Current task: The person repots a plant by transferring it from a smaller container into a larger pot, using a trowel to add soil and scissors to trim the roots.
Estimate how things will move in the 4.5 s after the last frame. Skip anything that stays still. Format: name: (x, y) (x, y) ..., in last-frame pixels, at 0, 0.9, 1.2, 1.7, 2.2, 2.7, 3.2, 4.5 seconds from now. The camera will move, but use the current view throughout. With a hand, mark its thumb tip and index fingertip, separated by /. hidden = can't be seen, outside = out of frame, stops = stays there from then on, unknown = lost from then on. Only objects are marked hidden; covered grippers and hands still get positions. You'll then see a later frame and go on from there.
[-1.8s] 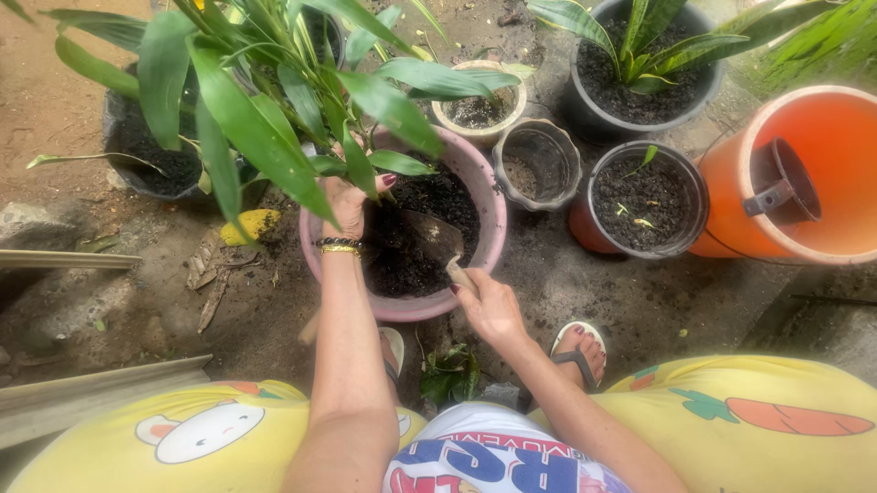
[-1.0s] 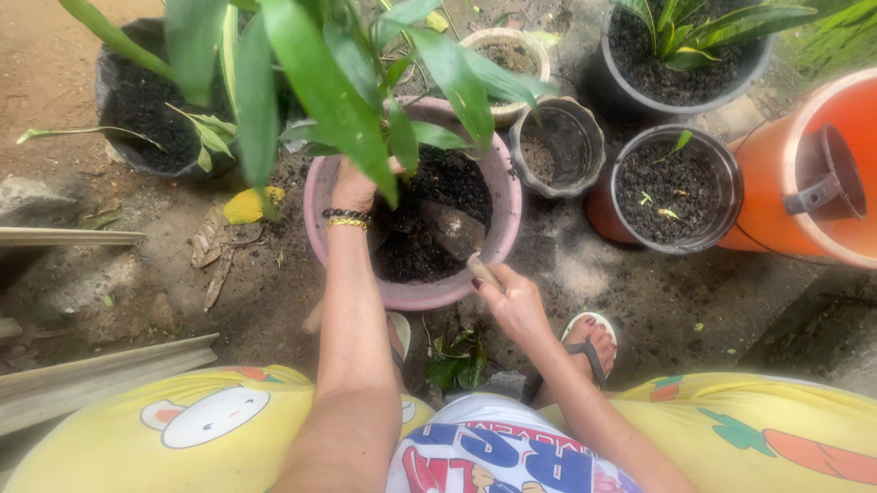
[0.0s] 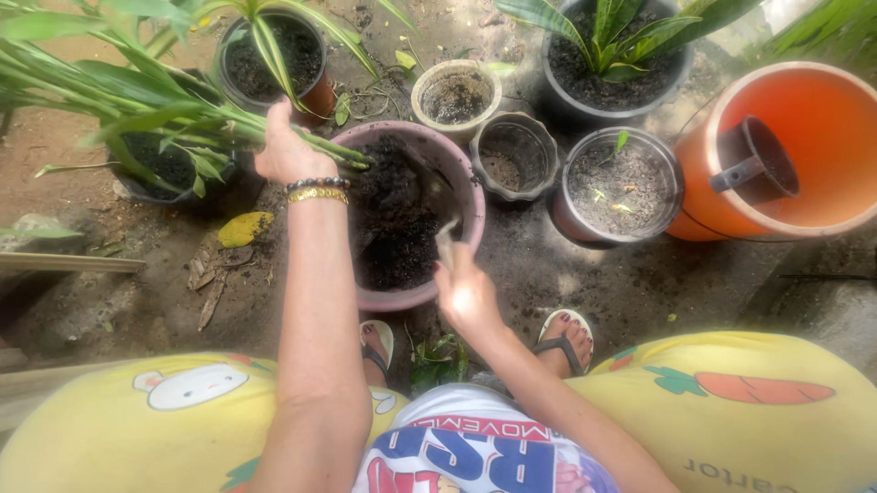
leafy green plant with root ball: (219, 120) (196, 139) (207, 141) (221, 126) (235, 136) (243, 136) (261, 111) (245, 126)
metal trowel with pale handle: (444, 216) (433, 235) (443, 226) (479, 165) (456, 218) (466, 207) (483, 174) (441, 226)
left hand: (285, 101)/(276, 114) (273, 119)/(265, 136) (273, 120)/(268, 139) (297, 114)/(285, 119) (302, 123)/(293, 130) (317, 132)/(298, 134) (344, 136)/(321, 128) (313, 126)/(297, 139)
right hand: (444, 258)/(456, 242) (437, 280)/(445, 257) (447, 269)/(449, 247) (467, 235)/(475, 217) (480, 238)/(464, 231) (452, 252)/(460, 235) (468, 243)/(474, 221) (446, 268)/(449, 246)

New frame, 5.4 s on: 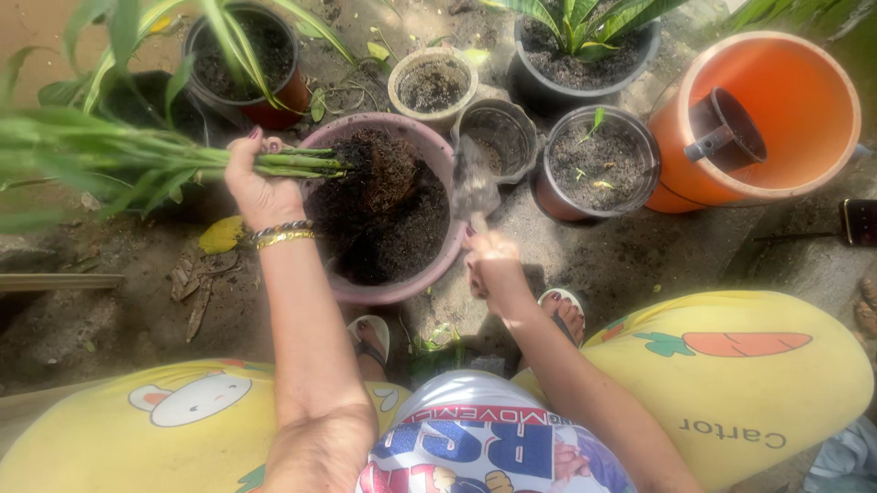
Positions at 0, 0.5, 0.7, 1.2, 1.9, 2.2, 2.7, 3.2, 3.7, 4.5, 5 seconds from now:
leafy green plant with root ball: (185, 157) (197, 164) (200, 157) (211, 164) (250, 149) (285, 121) (285, 112) (294, 127) (220, 177) (213, 198) (211, 173)
metal trowel with pale handle: (474, 196) (456, 211) (446, 214) (446, 191) (440, 205) (436, 226) (440, 223) (452, 209) (485, 151) (455, 195) (447, 178)
left hand: (254, 132)/(244, 146) (266, 145)/(257, 163) (273, 143)/(260, 157) (280, 147)/(274, 158) (322, 148)/(314, 161) (371, 151)/(339, 144) (385, 181)/(363, 142) (382, 163)/(342, 148) (274, 136)/(277, 156) (253, 144)/(279, 163) (259, 134)/(274, 158)
right hand: (472, 232)/(465, 243) (450, 241)/(433, 255) (446, 244)/(438, 262) (436, 250)/(447, 232) (442, 259)/(449, 245) (442, 267)/(453, 254) (449, 265)/(462, 259) (455, 256)/(466, 257) (461, 231)/(475, 220) (448, 247)/(457, 227) (441, 240)/(453, 220)

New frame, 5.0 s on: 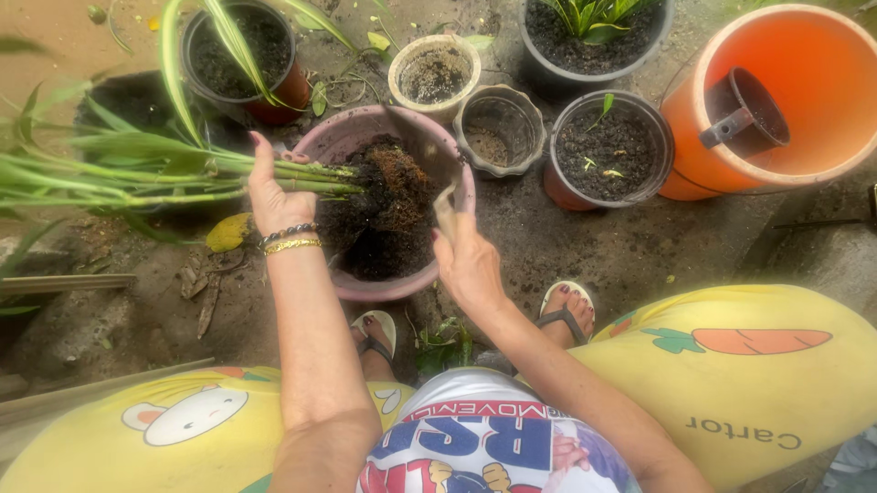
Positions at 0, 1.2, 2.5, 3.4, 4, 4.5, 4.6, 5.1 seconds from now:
leafy green plant with root ball: (206, 174) (214, 206) (221, 218) (196, 175) (208, 156) (214, 152) (214, 149) (198, 179)
metal trowel with pale handle: (444, 171) (429, 216) (447, 191) (467, 148) (445, 186) (448, 194) (443, 199) (467, 167)
left hand: (252, 132)/(269, 155) (244, 150)/(273, 166) (247, 169)/(284, 175) (233, 139)/(246, 151) (270, 145)/(271, 159) (279, 151)/(279, 164) (278, 146)/(278, 158) (234, 138)/(251, 162)
right hand: (440, 235)/(452, 214) (429, 264)/(437, 253) (438, 251)/(446, 239) (456, 219)/(464, 218) (451, 239)/(457, 225) (444, 249)/(456, 237) (450, 251)/(455, 227) (449, 240)/(457, 235)

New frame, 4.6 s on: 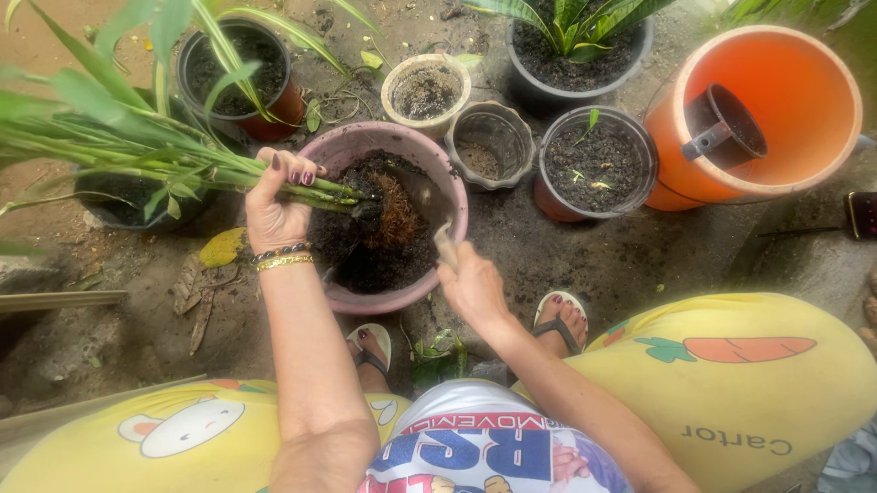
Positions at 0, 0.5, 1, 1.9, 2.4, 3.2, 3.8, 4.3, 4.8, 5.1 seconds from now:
leafy green plant with root ball: (212, 162) (196, 192) (205, 209) (233, 211) (281, 130) (247, 134) (195, 176) (207, 186) (210, 198) (208, 198)
metal trowel with pale handle: (438, 208) (462, 176) (448, 192) (448, 222) (450, 225) (456, 187) (440, 181) (446, 182) (442, 205) (441, 207)
left hand: (276, 158)/(276, 170) (232, 151)/(249, 174) (237, 162)/(257, 180) (320, 174)/(312, 180) (393, 162)/(377, 152) (333, 136)/(294, 138) (263, 149)/(264, 163) (270, 154)/(271, 165) (271, 157)/(268, 169) (270, 162)/(270, 172)
right hand: (446, 259)/(451, 235) (445, 248)/(453, 243) (440, 250)/(453, 238) (449, 262)/(461, 263) (450, 265)/(464, 264) (455, 240)/(466, 244) (433, 244)/(436, 225) (445, 231)/(452, 237) (440, 245)/(446, 239) (436, 250)/(448, 239)

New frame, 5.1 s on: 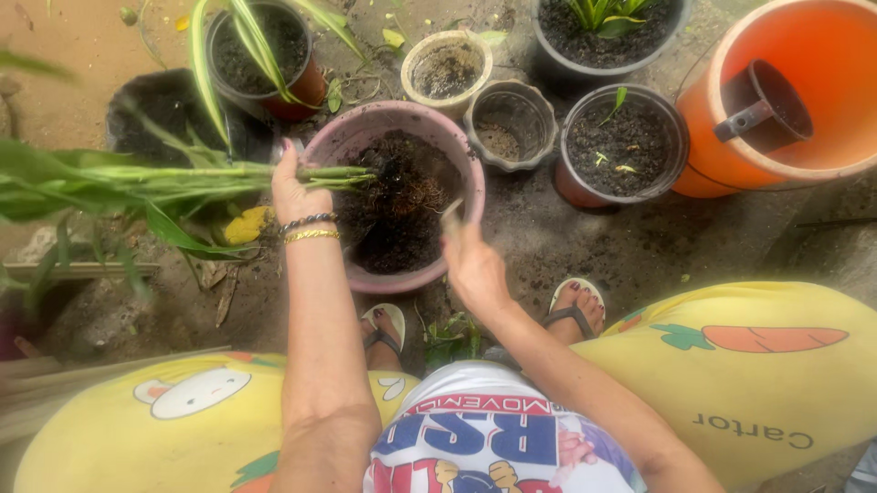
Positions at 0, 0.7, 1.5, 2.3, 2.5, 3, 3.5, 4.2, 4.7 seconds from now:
leafy green plant with root ball: (226, 179) (231, 201) (239, 176) (226, 186) (234, 197) (208, 175) (213, 186) (227, 214) (217, 199)
metal trowel with pale handle: (452, 192) (444, 208) (436, 222) (435, 222) (466, 192) (426, 188) (451, 156) (454, 188) (450, 166)
left hand: (286, 145)/(286, 155) (274, 161)/(300, 156) (335, 168)/(310, 157) (328, 164)/(314, 170) (316, 168)/(308, 174) (258, 144)/(264, 161) (265, 152)/(270, 167) (279, 171)/(291, 174) (266, 157)/(276, 166)
right hand: (445, 235)/(459, 225) (448, 236)/(460, 237) (443, 255)/(456, 265) (441, 253)/(454, 263) (464, 232)/(472, 250) (441, 238)/(448, 222) (449, 234)/(459, 232) (439, 239)/(451, 229) (448, 222)/(451, 229)

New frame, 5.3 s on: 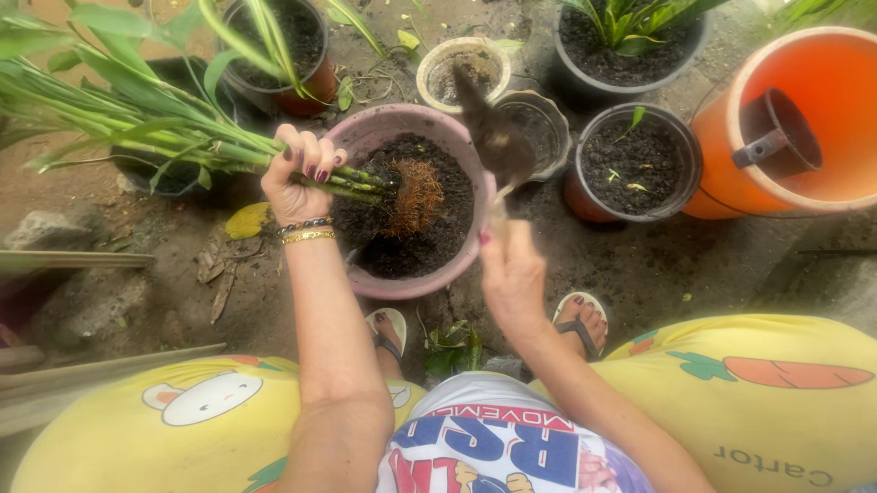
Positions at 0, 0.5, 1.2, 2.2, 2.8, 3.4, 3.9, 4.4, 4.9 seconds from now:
leafy green plant with root ball: (226, 145) (232, 144) (231, 145) (207, 169) (222, 154) (249, 100) (275, 86) (229, 88) (198, 174)
metal trowel with pale handle: (502, 153) (471, 181) (502, 151) (515, 136) (480, 156) (564, 95) (476, 186) (514, 144) (486, 171)
left hand: (284, 150)/(290, 163) (280, 146)/(286, 159) (280, 113)/(290, 136) (241, 122)/(265, 151) (254, 123)/(274, 152) (288, 144)/(297, 148) (318, 133)/(316, 140) (275, 52)/(276, 70) (228, 130)/(260, 145)
right hand: (479, 238)/(482, 233) (477, 240)/(480, 256) (482, 232)/(487, 234) (489, 223)/(487, 228) (467, 237)/(469, 226) (542, 208)/(539, 212) (490, 229)/(491, 260) (505, 227)/(507, 232) (461, 247)/(470, 244)

